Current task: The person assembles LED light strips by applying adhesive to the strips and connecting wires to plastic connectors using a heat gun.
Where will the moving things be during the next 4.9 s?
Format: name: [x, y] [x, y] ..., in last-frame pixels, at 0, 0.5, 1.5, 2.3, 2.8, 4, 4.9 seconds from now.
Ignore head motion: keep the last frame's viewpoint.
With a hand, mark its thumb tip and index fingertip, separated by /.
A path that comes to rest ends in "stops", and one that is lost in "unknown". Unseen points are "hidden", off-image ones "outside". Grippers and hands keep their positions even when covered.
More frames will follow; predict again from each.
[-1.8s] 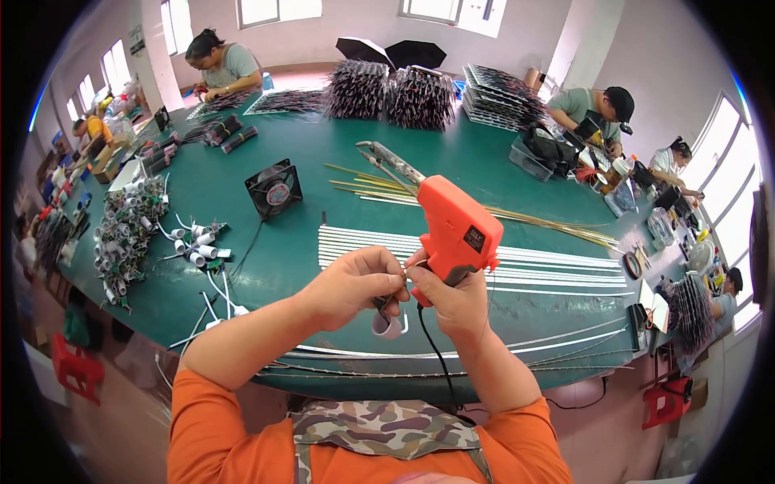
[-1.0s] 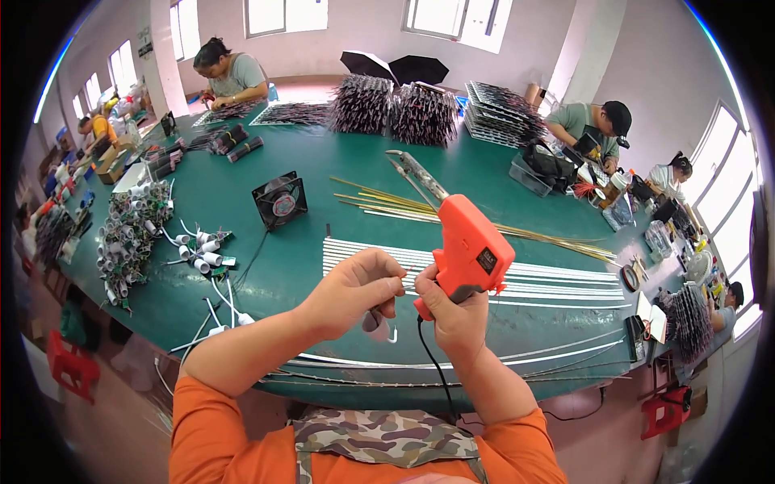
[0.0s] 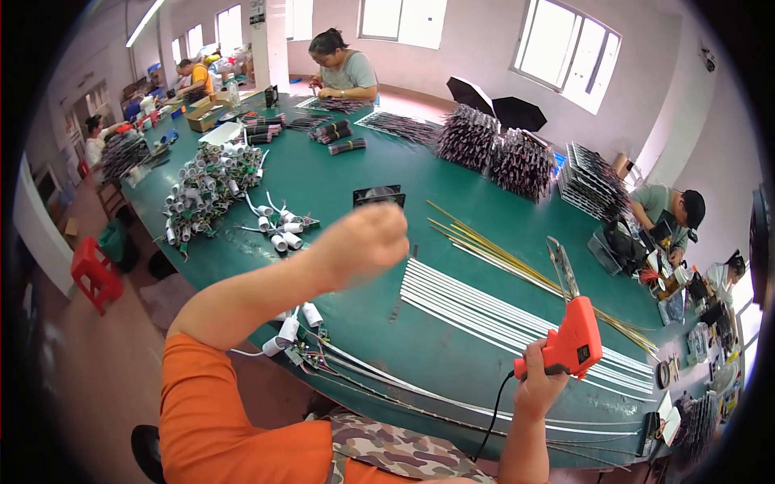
orange soldering gun: [574, 340] [531, 342] [501, 339] [509, 339] [513, 339] [509, 339] [496, 336]
white plastic connector with wires: [362, 277] hidden hidden hidden [342, 301] hidden hidden
long white LED strip: [515, 359] [515, 359] [515, 359] [535, 344] [541, 340] [536, 338] [518, 327]
left hand: [392, 256]/[395, 249] [380, 312]/[384, 310] [389, 296]/[395, 295] [404, 305]/[402, 301] [394, 305]/[392, 300] [383, 298]/[384, 296] [376, 300]/[383, 296]
right hand: [533, 346]/[549, 331] [498, 357]/[510, 345] [482, 362]/[490, 341] [491, 361]/[497, 341] [492, 360]/[497, 342] [490, 362]/[497, 341] [475, 361]/[483, 338]

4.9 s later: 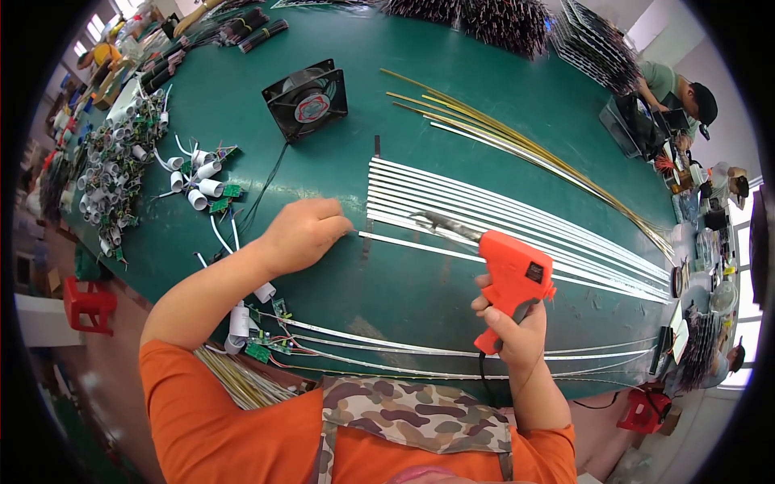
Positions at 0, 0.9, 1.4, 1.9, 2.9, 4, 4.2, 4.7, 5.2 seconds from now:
orange soldering gun: [516, 269] [454, 287] [447, 291] [465, 289] [473, 285] [451, 286] [442, 285] [469, 284] [482, 276]
long white LED strip: [555, 277] [524, 269] [523, 268] [525, 270] [531, 271] [530, 273] [529, 270] [526, 281] [528, 282]
left hand: [337, 234]/[346, 227] [345, 242]/[352, 235] [344, 241]/[351, 235] [344, 241]/[348, 237] [342, 241]/[341, 233] [341, 241]/[353, 234] [341, 240]/[353, 233] [349, 237]/[356, 233] [355, 235]/[360, 232]
right hand: [491, 309]/[497, 270] [438, 322]/[438, 293] [434, 325]/[436, 296] [448, 323]/[450, 291] [452, 321]/[461, 291] [437, 322]/[441, 289] [430, 320]/[436, 286] [454, 318]/[456, 285] [463, 308]/[469, 269]

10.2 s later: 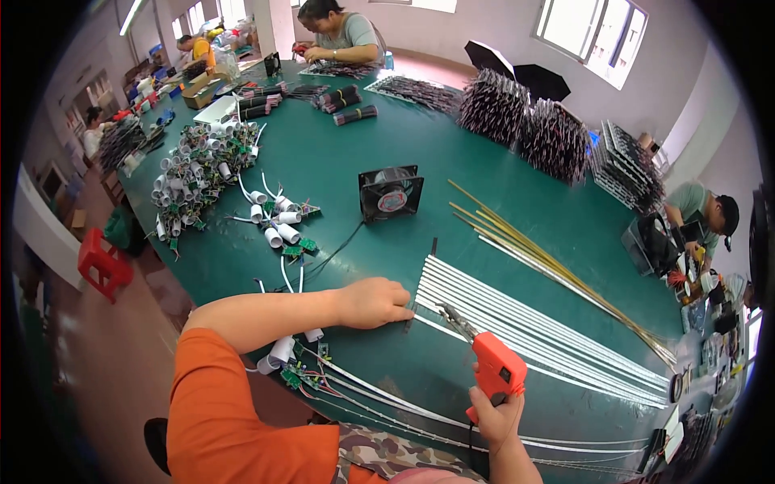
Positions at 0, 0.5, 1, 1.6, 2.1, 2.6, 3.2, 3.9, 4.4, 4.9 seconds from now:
orange soldering gun: [498, 365] [478, 355] [475, 357] [497, 362] [481, 361] [471, 360] [484, 361] stops
long white LED strip: [536, 369] [559, 371] [557, 373] [538, 362] stops
left hand: [397, 317]/[414, 315] [388, 303]/[394, 301] [387, 302]/[395, 299] [397, 308]/[403, 305] stops
right hand: [475, 391]/[486, 361] [463, 380]/[483, 349] [460, 384]/[480, 351] [471, 388]/[483, 359] [459, 387]/[465, 361] [452, 387]/[459, 364] [461, 386]/[466, 365] [464, 390]/[470, 363] stops

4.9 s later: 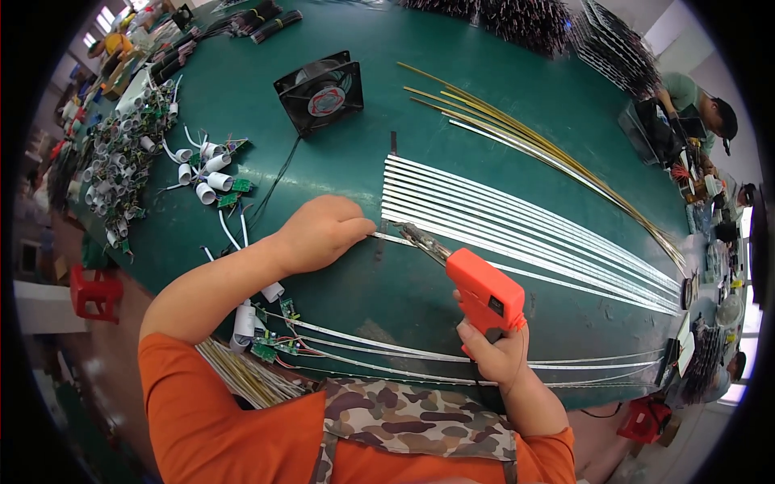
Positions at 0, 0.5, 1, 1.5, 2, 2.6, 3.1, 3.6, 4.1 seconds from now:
orange soldering gun: [486, 290] [473, 292] [469, 292] [496, 289] [507, 287] [542, 290] [557, 299] [616, 323] [617, 315]
long white LED strip: [542, 278] [540, 277] [540, 277] [542, 279] [548, 279] [578, 288] [598, 289] [628, 386] [616, 423]
left hand: [359, 238]/[366, 231] [358, 239]/[367, 236] [359, 238]/[369, 234] [359, 237]/[369, 233] [359, 235]/[368, 233] [366, 235]/[377, 225] [356, 227]/[361, 219] [258, 265]/[279, 254] [212, 236]/[232, 228]
right hand: [466, 328]/[470, 290] [457, 326]/[459, 294] [450, 328]/[453, 296] [469, 326]/[475, 294] [480, 323]/[488, 288] [507, 328]/[523, 286] [530, 333]/[547, 295] [583, 353]/[606, 316] [588, 340]/[603, 312]

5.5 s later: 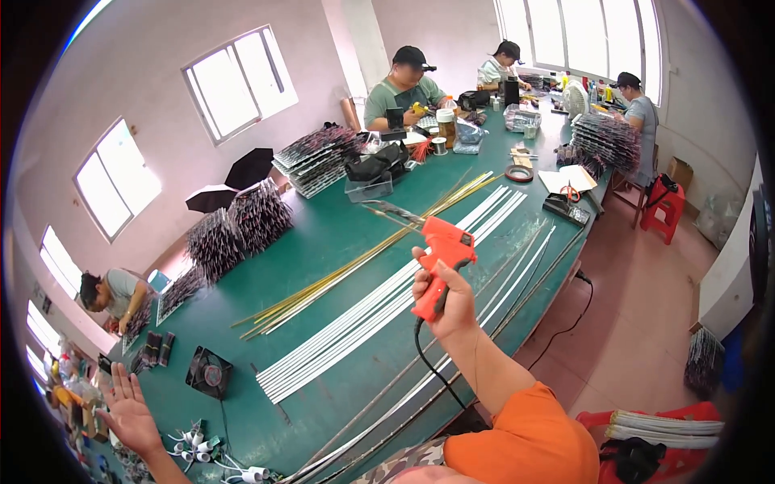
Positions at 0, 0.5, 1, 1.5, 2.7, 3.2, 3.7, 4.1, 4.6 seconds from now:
orange soldering gun: [447, 246] [456, 234] [380, 298] [430, 256] [367, 320] [365, 318] [461, 229] [472, 216] [451, 223]
left hand: [99, 402]/[106, 366] [121, 400]/[136, 385] [245, 441]/[246, 420] [136, 411]/[148, 395] [177, 415]/[203, 416] [174, 412]/[201, 412] [123, 398]/[140, 390] [123, 412]/[140, 409] [128, 411]/[146, 406]
right hand: [438, 263]/[424, 252] [453, 237]/[437, 232] [376, 314]/[367, 309] [428, 262]/[409, 258] [364, 335]/[356, 331] [365, 330]/[354, 327] [453, 231]/[442, 229] [470, 212]/[458, 211] [446, 223]/[434, 222]

